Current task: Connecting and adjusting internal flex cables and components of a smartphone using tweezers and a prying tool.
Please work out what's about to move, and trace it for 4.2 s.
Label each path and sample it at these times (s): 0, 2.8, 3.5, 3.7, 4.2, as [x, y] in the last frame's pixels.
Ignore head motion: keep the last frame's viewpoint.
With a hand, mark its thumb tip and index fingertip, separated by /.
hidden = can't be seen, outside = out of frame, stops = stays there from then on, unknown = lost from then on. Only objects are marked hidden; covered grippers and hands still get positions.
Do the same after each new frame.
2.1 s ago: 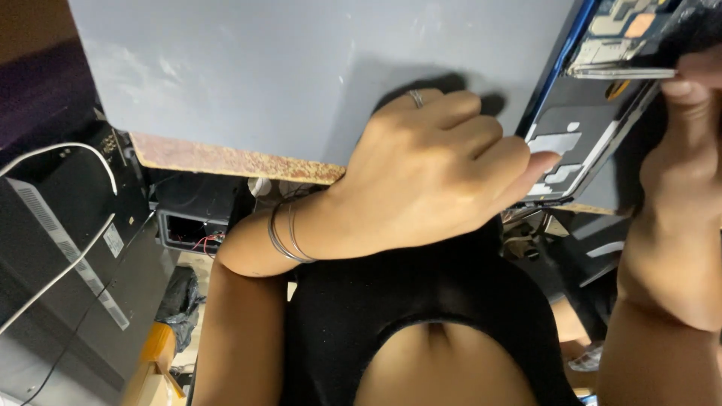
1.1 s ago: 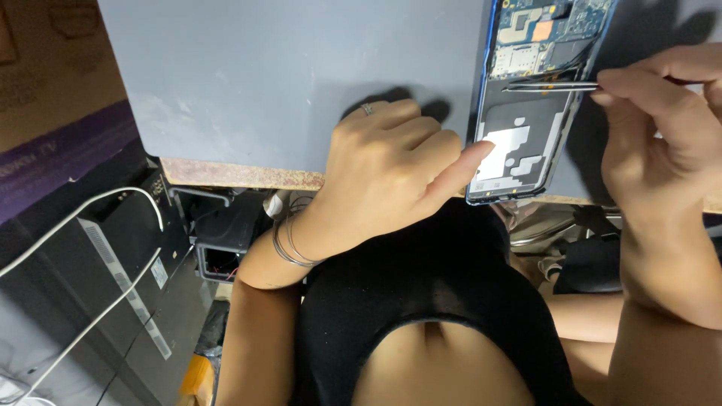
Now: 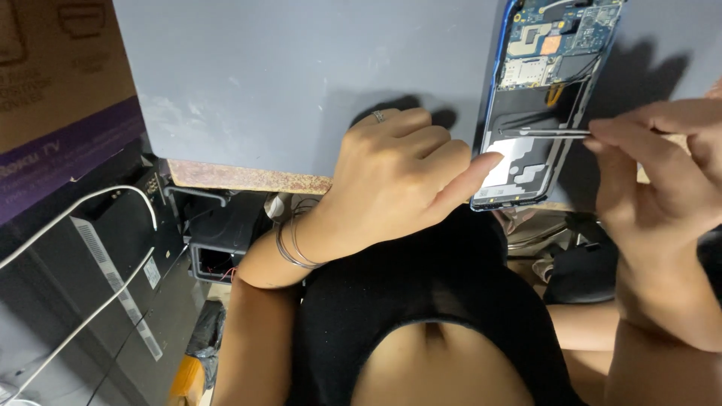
metal tweezers: [560, 134] [581, 92] [520, 78] [510, 84] [523, 81]
tiny screw: [500, 132] [422, 74] stops
right hand: [600, 115]/[598, 121] [655, 124]/[628, 76] [584, 72]/[560, 60] [561, 75]/[546, 67] [590, 78]/[564, 65]

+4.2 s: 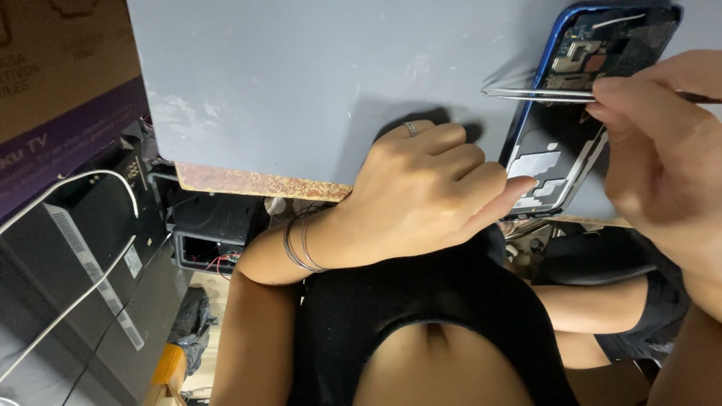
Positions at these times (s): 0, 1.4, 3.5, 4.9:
left hand: [530, 181]/[465, 199] [528, 184]/[462, 197] [525, 188]/[453, 208] [525, 188]/[457, 204]

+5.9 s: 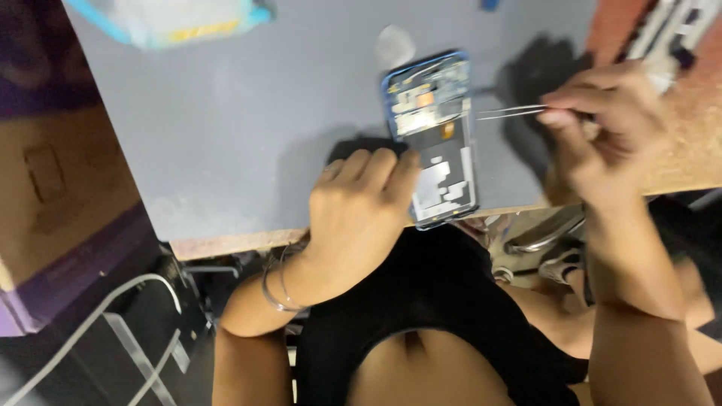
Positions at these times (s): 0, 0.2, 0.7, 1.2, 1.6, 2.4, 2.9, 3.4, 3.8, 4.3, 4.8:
metal tweezers: [523, 111] [529, 111] [546, 124] [557, 127] [513, 153] [494, 158] [486, 151] [462, 113] [451, 117] stops
left hand: [400, 174]/[409, 157] [410, 153]/[409, 171] [403, 159]/[415, 167] [449, 168]/[447, 176] [452, 170]/[417, 158] [437, 167]/[397, 175] [420, 174]/[397, 178] [418, 202]/[398, 202] [408, 186]/[393, 190] stops
right hand: [547, 108]/[550, 100] [551, 109]/[550, 102] [572, 121]/[568, 113] [589, 129]/[579, 117] [544, 146]/[542, 137] [524, 152]/[521, 141] [520, 139]/[519, 134] [492, 107]/[491, 102] [481, 110]/[478, 106] stops

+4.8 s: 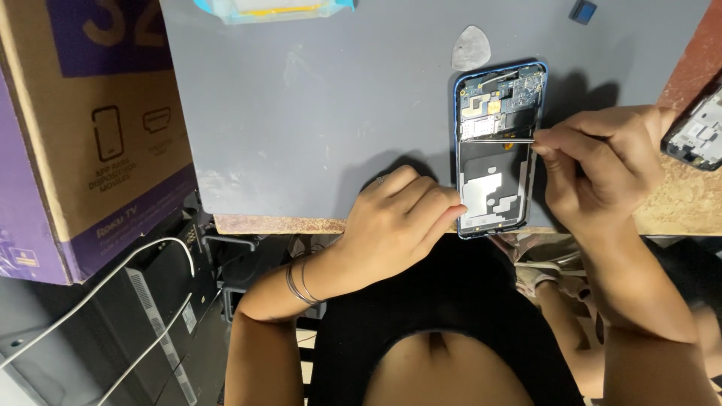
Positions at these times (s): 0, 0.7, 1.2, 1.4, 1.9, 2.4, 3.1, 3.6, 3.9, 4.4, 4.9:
metal tweezers: [511, 141] [519, 174] [557, 169] [574, 169] [554, 178] [555, 180] [557, 195] [553, 198] [553, 196] [584, 98] [583, 100]
left hand: [463, 202]/[449, 202] [467, 183]/[464, 173] [476, 166]/[470, 163] [487, 164]/[478, 161] [497, 187]/[488, 191] [494, 203]/[474, 186] [497, 208]/[478, 195] [502, 207]/[482, 197] [504, 205]/[486, 195] [465, 199]/[456, 191] [462, 195]/[454, 187]
right hand: [544, 136]/[541, 135] [557, 169]/[549, 161] [599, 169]/[584, 163] [615, 169]/[603, 161] [604, 186]/[578, 172] [603, 197]/[585, 175] [603, 199]/[586, 180] [597, 196]/[578, 182] [598, 193]/[584, 181] [608, 98]/[611, 95] [610, 96]/[616, 97]

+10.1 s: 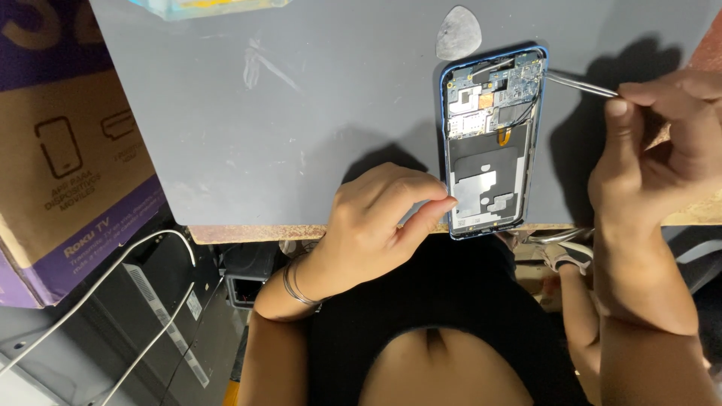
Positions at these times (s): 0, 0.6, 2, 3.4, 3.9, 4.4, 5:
metal tweezers: [594, 89] [596, 89] hidden [633, 56] hidden hidden [588, 59]
left hand: [449, 199]/[440, 193] [449, 198]/[440, 194] [449, 208]/[443, 193] [497, 204]/[493, 146] [520, 190]/[545, 95] [519, 182]/[551, 97] [471, 215]/[468, 169]

